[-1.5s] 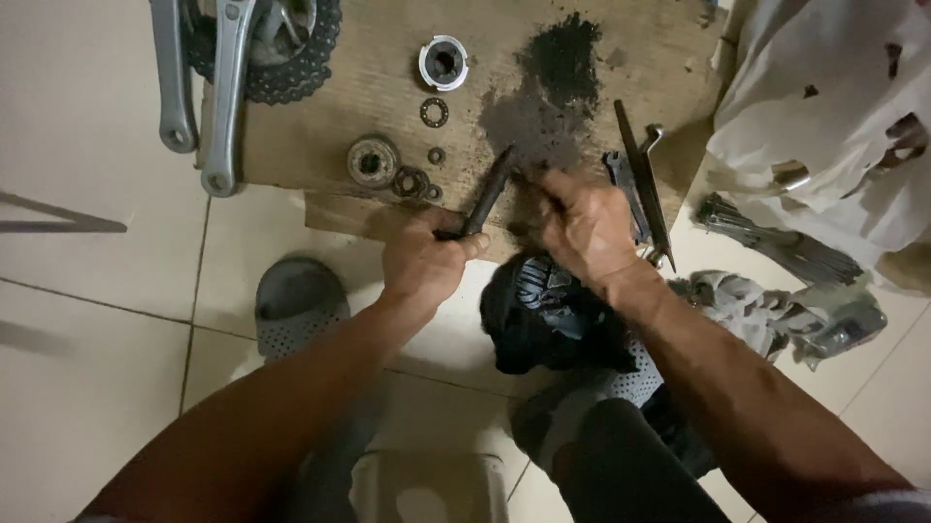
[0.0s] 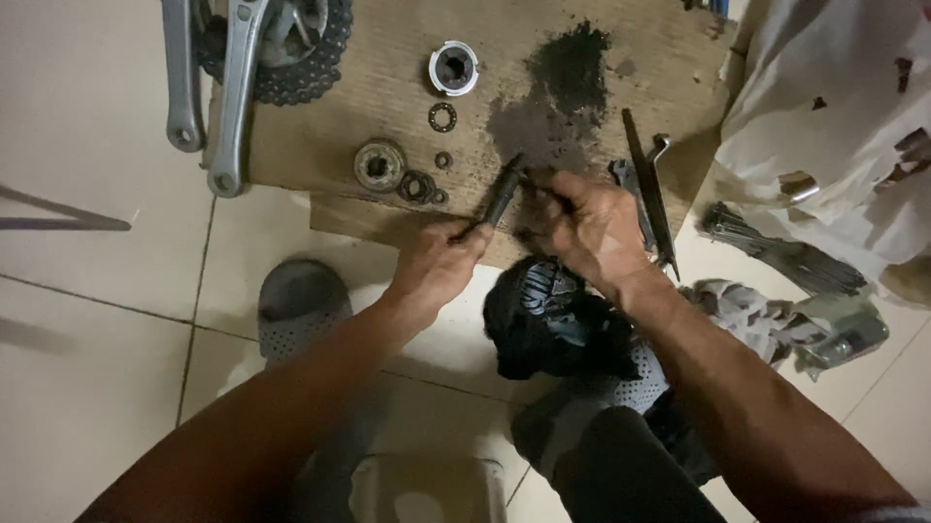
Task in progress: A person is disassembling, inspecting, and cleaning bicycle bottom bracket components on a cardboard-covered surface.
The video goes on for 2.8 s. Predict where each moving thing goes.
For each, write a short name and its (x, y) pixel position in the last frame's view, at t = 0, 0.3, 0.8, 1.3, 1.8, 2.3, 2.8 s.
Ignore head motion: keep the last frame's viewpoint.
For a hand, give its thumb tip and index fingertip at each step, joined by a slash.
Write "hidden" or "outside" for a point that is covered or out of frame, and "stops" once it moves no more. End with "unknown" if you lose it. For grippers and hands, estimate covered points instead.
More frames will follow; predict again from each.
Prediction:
thin dark scraping tool: (553, 195) (562, 175) (550, 179) (553, 191) (547, 200) (522, 236) (545, 193)
left hand: (495, 228)/(484, 247) (485, 220)/(476, 230) (489, 225)/(472, 225) stops
right hand: (547, 218)/(529, 201) (557, 186)/(545, 176) (552, 202)/(543, 202) (543, 212)/(540, 210) (545, 209)/(535, 197) (533, 245)/(536, 237) (544, 204)/(540, 204)

